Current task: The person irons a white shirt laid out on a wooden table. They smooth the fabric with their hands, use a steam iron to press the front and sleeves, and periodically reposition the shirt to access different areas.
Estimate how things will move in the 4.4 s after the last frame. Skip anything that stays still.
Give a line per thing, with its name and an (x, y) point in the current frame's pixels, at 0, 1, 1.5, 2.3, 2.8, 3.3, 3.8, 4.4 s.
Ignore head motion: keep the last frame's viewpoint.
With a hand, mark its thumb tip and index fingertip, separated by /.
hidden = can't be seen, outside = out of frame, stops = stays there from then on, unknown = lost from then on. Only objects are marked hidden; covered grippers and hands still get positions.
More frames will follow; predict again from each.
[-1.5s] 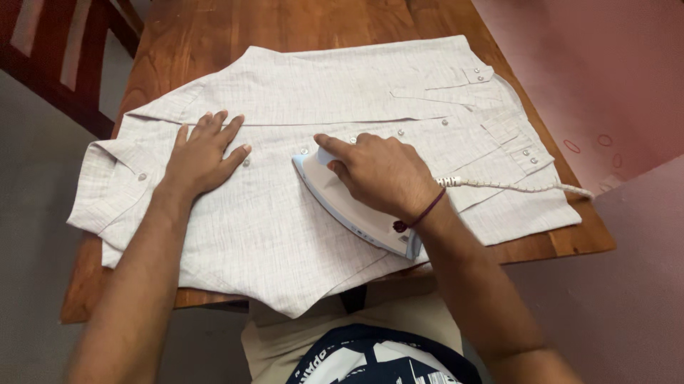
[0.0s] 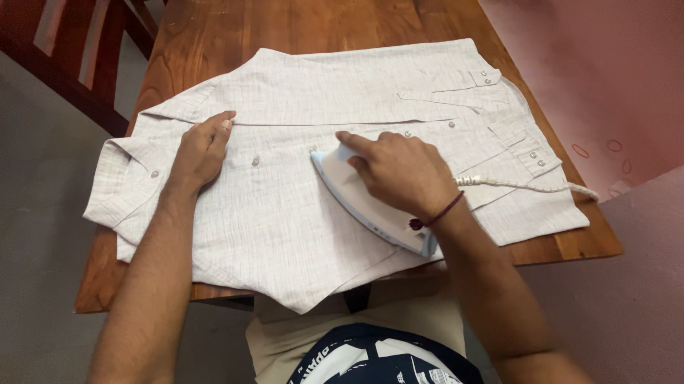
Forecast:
white and blue steam iron: (374, 201) (396, 172) (394, 165) (302, 215) (352, 186) (380, 175) (395, 168) (315, 229)
white button-up shirt: (333, 154) (334, 142) stops
right hand: (353, 161)/(344, 133) (381, 134)/(366, 109) (380, 128)/(364, 102) (268, 193)/(252, 160) (329, 148)/(318, 122) (358, 141)/(345, 116) (374, 138)/(358, 113) (291, 220)/(269, 187)

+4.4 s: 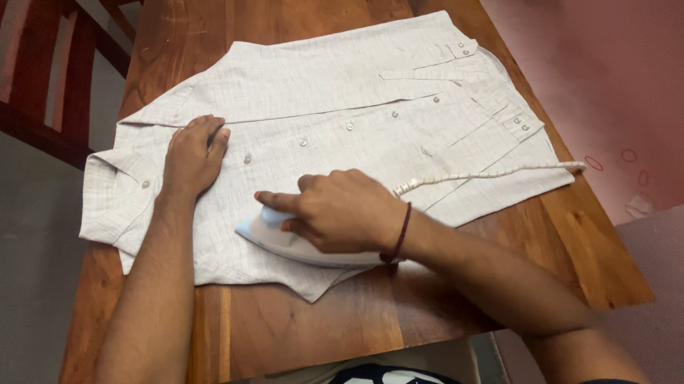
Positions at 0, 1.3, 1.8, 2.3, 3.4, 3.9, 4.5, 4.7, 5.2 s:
white and blue steam iron: (310, 235) (373, 190) (294, 242) (293, 242) (305, 225) (316, 220) (329, 216) (333, 214) (345, 207)
left hand: (225, 130)/(222, 122) (250, 161)/(235, 127) (223, 236)/(212, 163) (221, 234)/(208, 161) stops
right hand: (284, 227)/(261, 196) (342, 165)/(338, 129) (255, 228)/(245, 184) (253, 226)/(252, 189) (269, 209)/(261, 170) (282, 202)/(274, 164) (297, 199)/(287, 161) (302, 198)/(291, 162) (315, 186)/(307, 148)

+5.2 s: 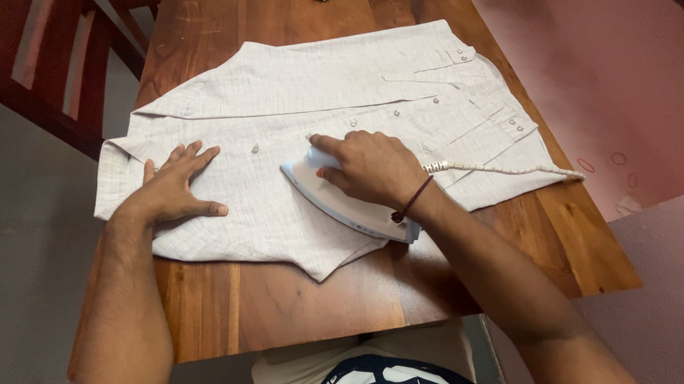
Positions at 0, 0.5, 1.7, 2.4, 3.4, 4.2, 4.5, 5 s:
white and blue steam iron: (349, 197) (356, 195) (371, 199) (379, 198) (393, 192) (413, 185) (414, 191) (420, 185)
right hand: (321, 176)/(315, 140) (330, 176)/(323, 141) (344, 186)/(333, 151) (355, 178)/(347, 143) (372, 163)/(375, 135) (394, 145)/(409, 136) (392, 157)/(398, 135) (400, 153)/(407, 131)

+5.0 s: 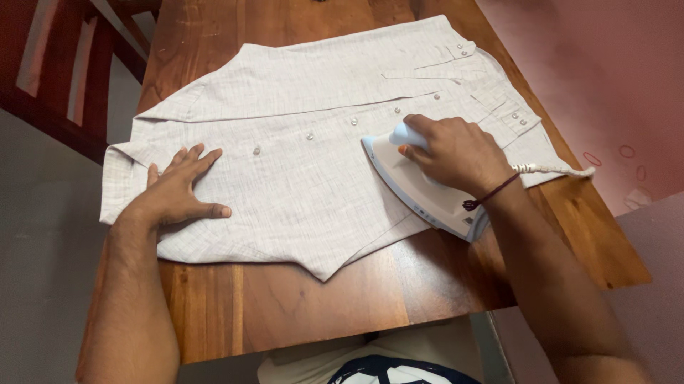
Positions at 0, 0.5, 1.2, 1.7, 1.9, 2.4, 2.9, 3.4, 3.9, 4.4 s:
white and blue steam iron: (423, 183) (368, 205) (297, 219) (298, 226) (296, 221) (308, 224) (324, 218) (342, 214) (355, 206) (362, 196)
left hand: (232, 219)/(217, 153) (229, 208)/(220, 156) (214, 224)/(213, 161) (211, 221)/(217, 163) (216, 222)/(217, 162) (221, 223)/(219, 161) (219, 221)/(215, 162) (218, 221)/(217, 162) (239, 213)/(223, 158) (257, 202)/(237, 151)
right hand: (403, 151)/(409, 130) (340, 190)/(330, 155) (261, 208)/(254, 174) (264, 226)/(249, 192) (262, 208)/(265, 181) (273, 213)/(271, 183) (294, 204)/(287, 171) (313, 202)/(301, 170) (330, 196)/(314, 162) (336, 180)/(331, 147)

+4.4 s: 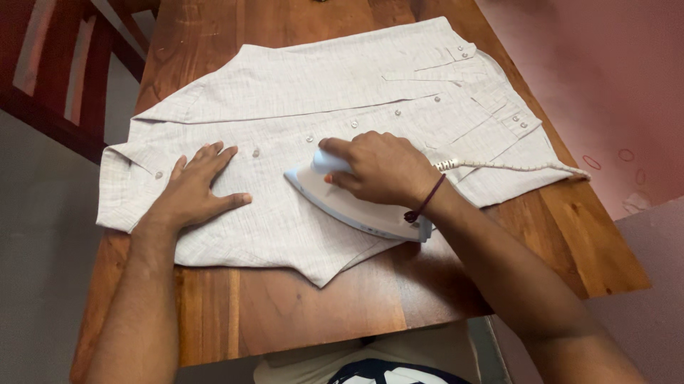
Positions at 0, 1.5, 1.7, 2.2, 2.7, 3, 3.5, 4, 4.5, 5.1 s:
white and blue steam iron: (358, 197) (383, 190) (390, 182) (391, 195) (395, 184) (391, 191) (394, 182) (390, 197) (387, 205) (352, 208)
left hand: (253, 202)/(234, 151) (250, 201)/(233, 152) (249, 201)/(233, 153) (249, 201)/(233, 152) (250, 202)/(233, 153) (250, 202)/(233, 154) (250, 202)/(233, 154) (251, 200)/(234, 153) (247, 198)/(236, 155) (238, 180)/(232, 154)
right hand: (331, 181)/(327, 148) (359, 165)/(365, 143) (364, 152)/(383, 139) (363, 177)/(360, 149) (372, 154)/(389, 142) (367, 172)/(371, 148) (370, 152)/(387, 141) (367, 187)/(359, 158) (371, 200)/(356, 173) (333, 214)/(321, 172)

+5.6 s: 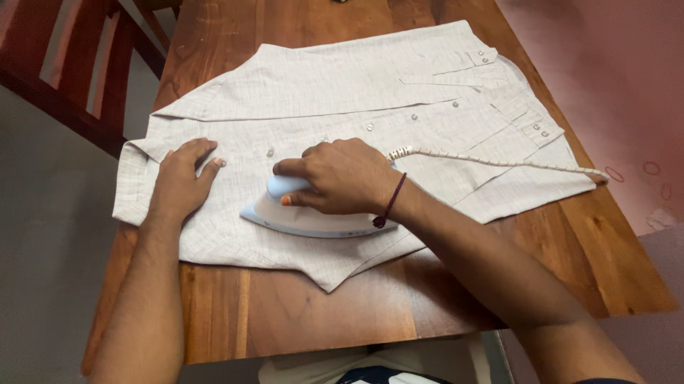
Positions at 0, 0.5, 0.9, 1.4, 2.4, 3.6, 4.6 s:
white and blue steam iron: (317, 208) (335, 231) (349, 236) (355, 207) (303, 220) (388, 191) (417, 176)
left hand: (221, 161)/(215, 145) (219, 159)/(213, 144) (219, 157)/(213, 144) (218, 158)/(212, 144) (217, 161)/(210, 146) (217, 158)/(210, 144) (234, 151)/(223, 126)
right hand: (285, 205)/(280, 175) (309, 239)/(300, 207) (328, 246)/(314, 211) (322, 186)/(336, 168) (263, 205)/(281, 186) (359, 157)/(379, 148) (392, 145)/(409, 132)

